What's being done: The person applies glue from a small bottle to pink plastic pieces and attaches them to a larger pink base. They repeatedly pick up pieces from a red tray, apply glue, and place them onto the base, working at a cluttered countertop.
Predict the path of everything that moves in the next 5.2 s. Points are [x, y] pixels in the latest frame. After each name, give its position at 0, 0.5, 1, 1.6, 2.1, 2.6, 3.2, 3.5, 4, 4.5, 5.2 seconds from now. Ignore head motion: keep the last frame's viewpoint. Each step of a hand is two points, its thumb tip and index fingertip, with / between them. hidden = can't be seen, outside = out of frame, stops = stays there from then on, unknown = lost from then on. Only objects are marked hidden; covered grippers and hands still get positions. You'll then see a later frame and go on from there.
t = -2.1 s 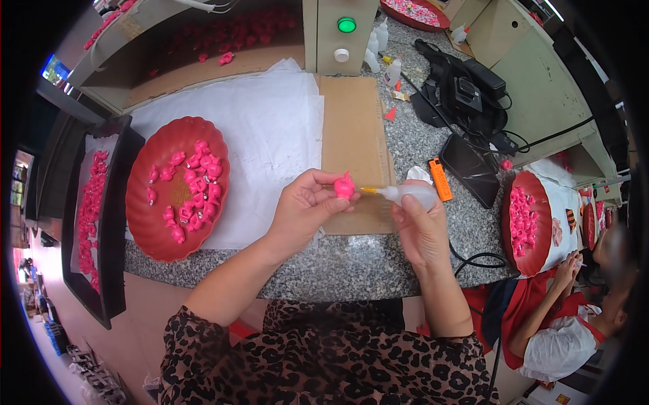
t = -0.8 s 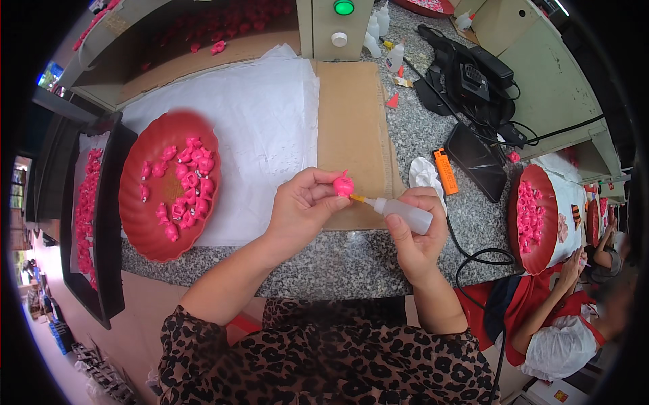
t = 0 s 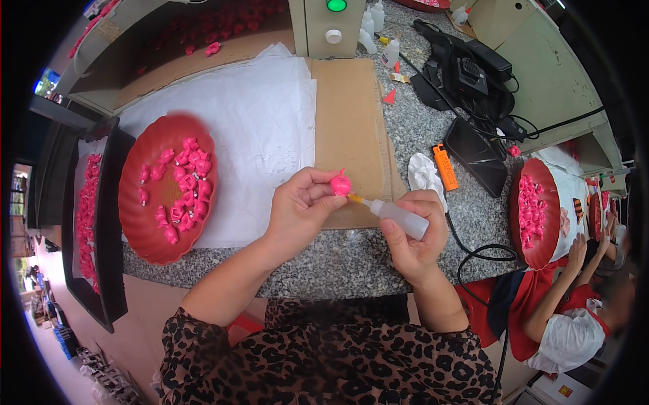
small pink plastic toy: [341, 184] [340, 185] [340, 185] [339, 187] [337, 186] [337, 184] [335, 183] [334, 183] [335, 183] [336, 178] [321, 170]
glue bottle with yellow nozzle: [399, 218] [396, 219] [412, 200] [400, 217] [394, 221] [404, 212] [387, 225] [393, 221] [389, 222] [414, 201] [408, 201]
left hand: [341, 196]/[340, 177] [341, 197]/[339, 177] [337, 191]/[340, 177] [338, 195]/[339, 181] [339, 194]/[335, 181] [332, 187]/[339, 181] [332, 187]/[337, 182] [330, 186]/[337, 182] [331, 187]/[338, 182] [328, 179]/[340, 172] [301, 159]/[329, 159]
right hand: [382, 221]/[404, 205] [381, 220]/[404, 205] [412, 199]/[414, 188] [383, 222]/[404, 204] [376, 225]/[401, 208] [388, 216]/[406, 199] [367, 228]/[395, 211] [372, 225]/[401, 208] [368, 225]/[397, 208] [398, 206]/[415, 189] [396, 200]/[406, 193]

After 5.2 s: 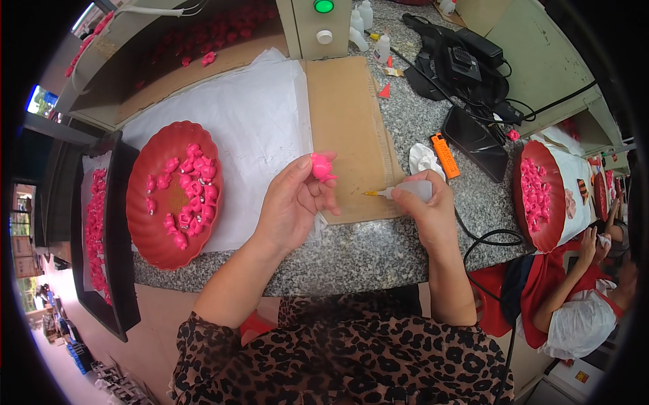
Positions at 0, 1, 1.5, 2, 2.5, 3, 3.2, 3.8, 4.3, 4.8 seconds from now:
small pink plastic toy: [321, 167] [325, 168] [326, 168] [326, 168] [334, 173] [360, 206] [361, 213] [364, 217] [315, 161] [323, 167]
glue bottle with yellow nozzle: [410, 191] [406, 206] [408, 200] [409, 199] [418, 179] [386, 187] [364, 192] [371, 200] [442, 170] [411, 182]
left hand: [301, 158]/[329, 156] [305, 159]/[335, 160] [307, 158]/[335, 160] [308, 158]/[335, 160] [316, 164]/[344, 167] [357, 207]/[364, 192] [360, 215]/[368, 204] [363, 217]/[369, 212] [297, 151]/[320, 155] [310, 157]/[329, 161]
right hand: [397, 191]/[407, 184] [394, 213]/[406, 198] [394, 205]/[409, 196] [395, 201]/[411, 194] [420, 180]/[422, 170] [392, 189]/[388, 173] [366, 211]/[371, 189] [371, 214]/[374, 196] [441, 172]/[443, 159] [412, 180]/[411, 173]

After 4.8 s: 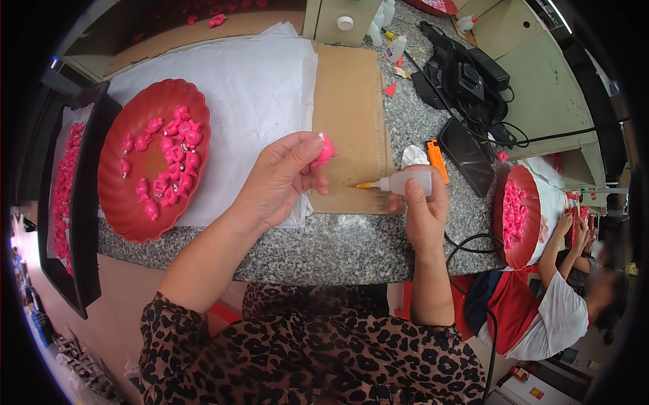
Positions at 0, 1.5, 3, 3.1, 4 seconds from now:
small pink plastic toy: [323, 151] [348, 175] [343, 181] stops
glue bottle with yellow nozzle: [406, 182] [424, 185] [408, 206] [408, 206] hidden
left hand: [313, 138]/[330, 146] [345, 188]/[350, 161] [342, 195]/[350, 168] stops
right hand: [409, 180]/[407, 173] [434, 182]/[429, 173] [395, 209]/[412, 192] [395, 209]/[412, 192] unknown

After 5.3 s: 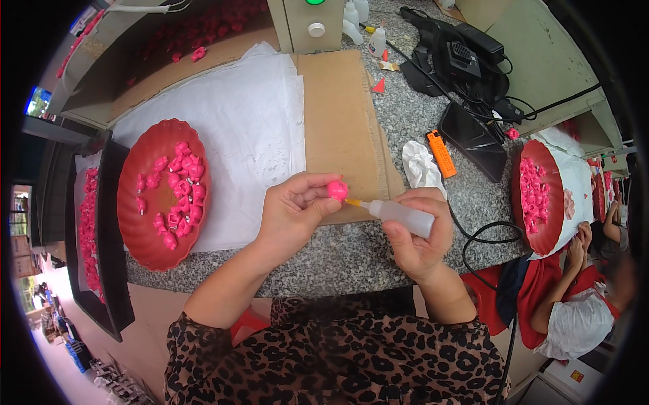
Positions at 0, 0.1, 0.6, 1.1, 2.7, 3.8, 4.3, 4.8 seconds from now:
glue bottle with yellow nozzle: [403, 217] [402, 217] [422, 193] [409, 209] [413, 210] [400, 184] [392, 187] [381, 196]
left hand: [337, 201]/[340, 177] [337, 202]/[340, 178] [329, 192]/[338, 176] [326, 187]/[339, 180] [339, 203]/[339, 177] [319, 170]/[344, 179] [321, 173]/[343, 180] [344, 204]/[347, 184]
right hand: [379, 226]/[407, 201] [378, 225]/[406, 200] [423, 197]/[425, 181] [393, 216]/[415, 194] [398, 218]/[416, 196] [406, 187]/[395, 165] [379, 162]/[366, 173] [360, 184]/[358, 194]

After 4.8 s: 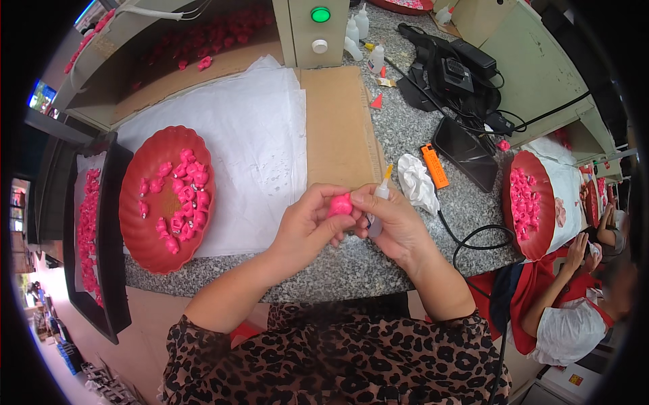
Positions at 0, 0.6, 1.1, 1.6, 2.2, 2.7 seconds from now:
small pink plastic toy: [341, 206] [349, 212] [352, 219] stops
glue bottle with yellow nozzle: [378, 206] [391, 208] stops
left hand: [343, 213]/[346, 194] [339, 224]/[353, 192] [342, 230]/[358, 199] stops
right hand: [358, 194]/[357, 204] [367, 211]/[362, 211] [365, 217]/[366, 216] stops

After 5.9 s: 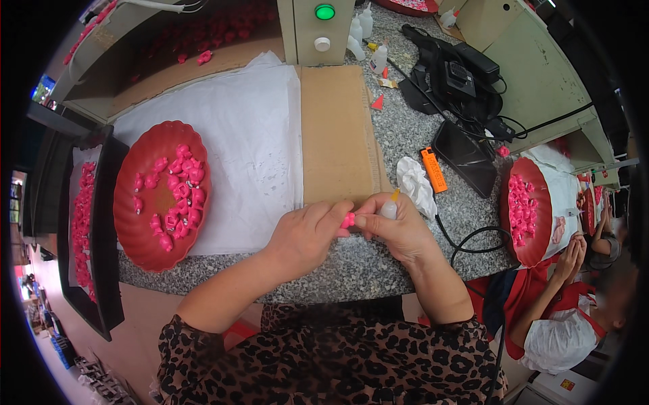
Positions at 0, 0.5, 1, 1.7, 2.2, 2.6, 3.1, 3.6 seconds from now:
small pink plastic toy: [348, 221] [348, 221] [348, 220] [346, 213] stops
left hand: [336, 231]/[347, 206] [334, 229]/[350, 202] [338, 230]/[347, 207] [341, 223]/[349, 194] [347, 220]/[350, 184] [346, 222]/[351, 184] [354, 228]/[357, 187] [345, 223]/[353, 189]

